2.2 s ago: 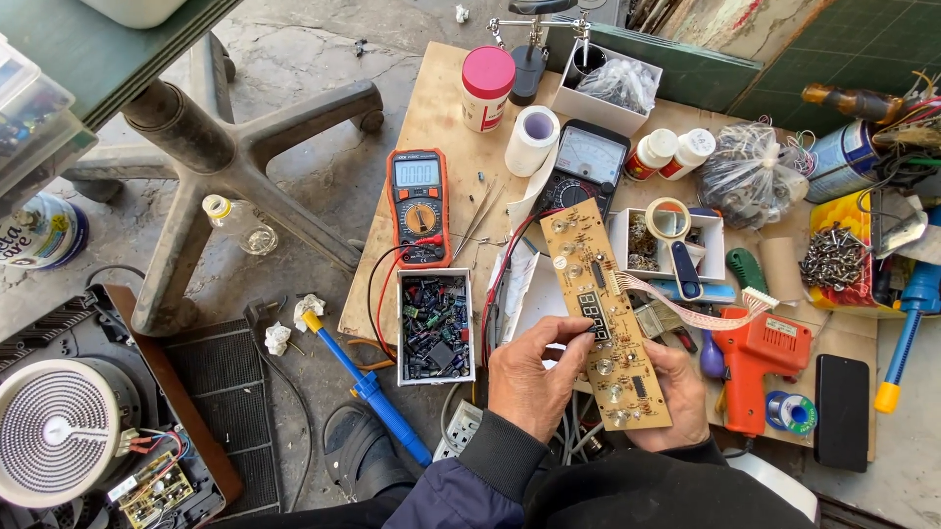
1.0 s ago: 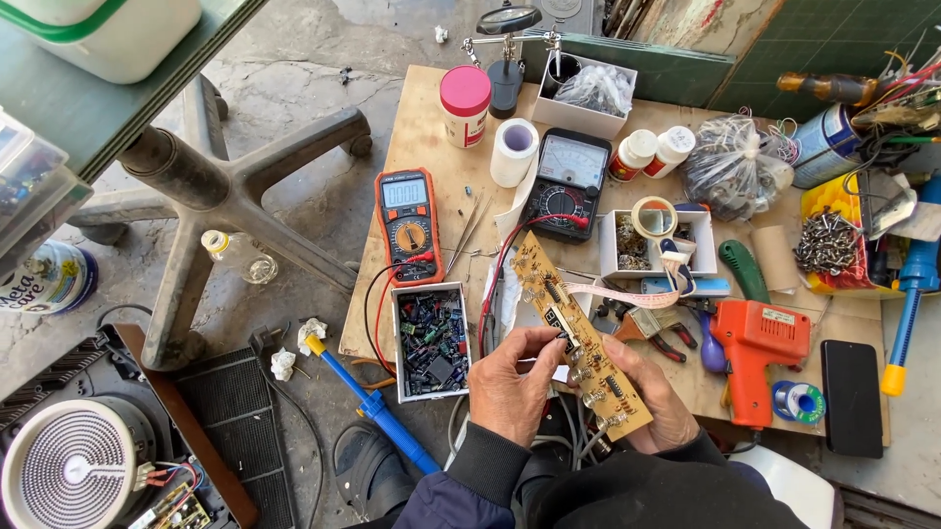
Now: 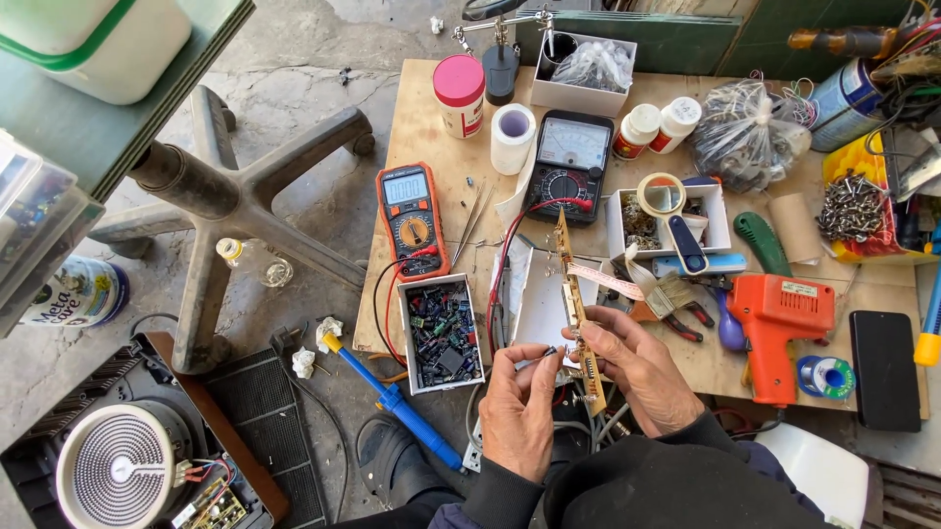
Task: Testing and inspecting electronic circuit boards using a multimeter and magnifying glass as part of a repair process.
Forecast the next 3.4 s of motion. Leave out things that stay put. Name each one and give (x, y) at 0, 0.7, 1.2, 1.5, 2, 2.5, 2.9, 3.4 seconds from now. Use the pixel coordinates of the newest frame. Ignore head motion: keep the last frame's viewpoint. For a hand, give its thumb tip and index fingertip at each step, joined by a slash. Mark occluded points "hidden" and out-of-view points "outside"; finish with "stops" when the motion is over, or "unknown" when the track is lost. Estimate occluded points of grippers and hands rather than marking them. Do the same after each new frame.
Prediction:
long tan and green circuit board: (579, 314) (574, 316) (565, 323) stops
left hand: (555, 360)/(546, 358) (553, 362)/(547, 357) (548, 335)/(548, 325) (546, 333)/(548, 321) (546, 332)/(549, 320) (542, 337)/(547, 326) stops
right hand: (586, 326)/(576, 312) (581, 333)/(573, 314) (586, 333)/(566, 316) (589, 330)/(558, 321) stops

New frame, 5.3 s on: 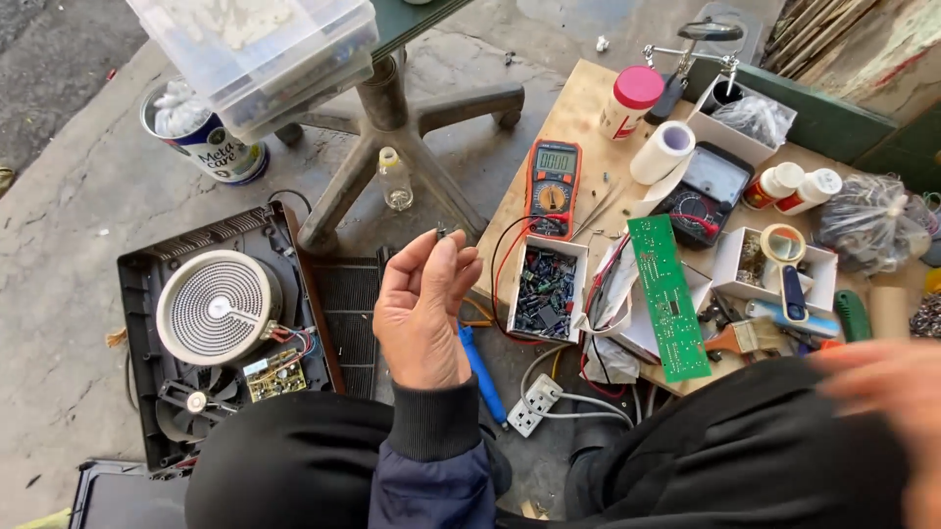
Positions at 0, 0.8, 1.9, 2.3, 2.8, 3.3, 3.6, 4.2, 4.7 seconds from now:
small black capacitor: (441, 232) (354, 267) hidden hidden hidden hidden hidden (555, 340) (561, 330)
multimeter probe with red lead: hidden hidden (595, 372) (644, 392) (612, 399) (509, 376) (552, 361) (612, 350) (618, 341)
multimeter probe with black lead: hidden hidden (591, 362) (631, 383) (593, 419) (522, 361) (542, 353) (598, 335) (603, 327)
left hand: (444, 248)/(434, 239) (355, 282)/(353, 276) (466, 344)/(475, 355) (414, 348)/(410, 351) (404, 349)/(400, 350) (512, 351)/(528, 362) (526, 359)/(518, 349) (552, 349)/(550, 344) (553, 337)/(557, 328)
right hand: (798, 422)/(736, 378) (514, 379)/(512, 373) (598, 347)/(575, 359) (652, 412)/(625, 408) (612, 437)/(591, 439) unknown

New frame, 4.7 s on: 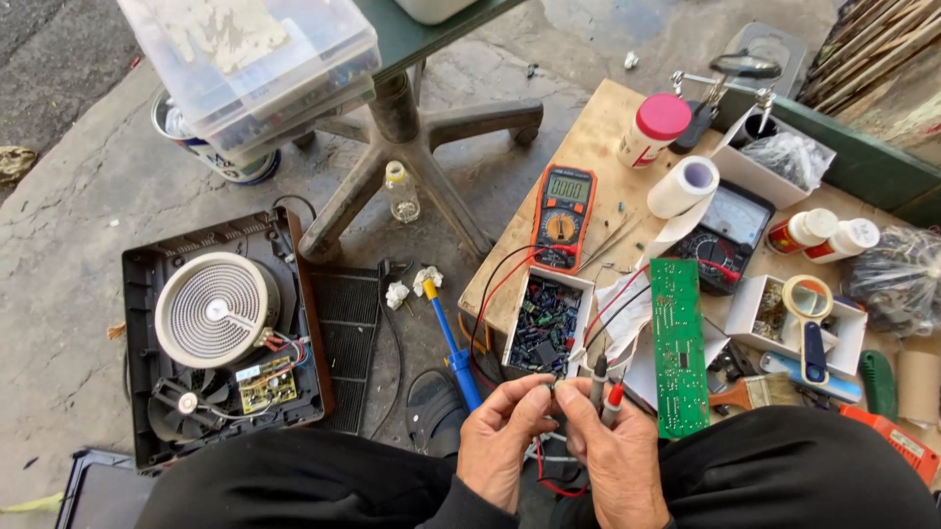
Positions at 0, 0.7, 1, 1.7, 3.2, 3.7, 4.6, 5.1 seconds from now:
small black capacitor: (553, 384) (516, 362) (517, 365) (505, 367) (498, 350) (502, 352) stops
multimeter probe with red lead: (612, 404) (551, 424) (550, 423) (577, 411) (537, 373) stops
multimeter probe with black lead: (597, 386) (532, 414) (531, 413) (528, 438) (506, 424) stops
left hand: (544, 391)/(550, 379) (501, 369)/(505, 358) (505, 370)/(509, 359) (516, 377)/(503, 353) (505, 359)/(485, 335) (507, 362)/(486, 337) (514, 365)/(501, 353) (514, 364)/(501, 352)
right hand: (562, 388)/(558, 398) (522, 421)/(515, 466) (523, 421)/(516, 465) (551, 407)/(538, 394) (528, 377)/(505, 343) (528, 379)/(508, 350) (534, 382)/(514, 359) (530, 378)/(514, 359)

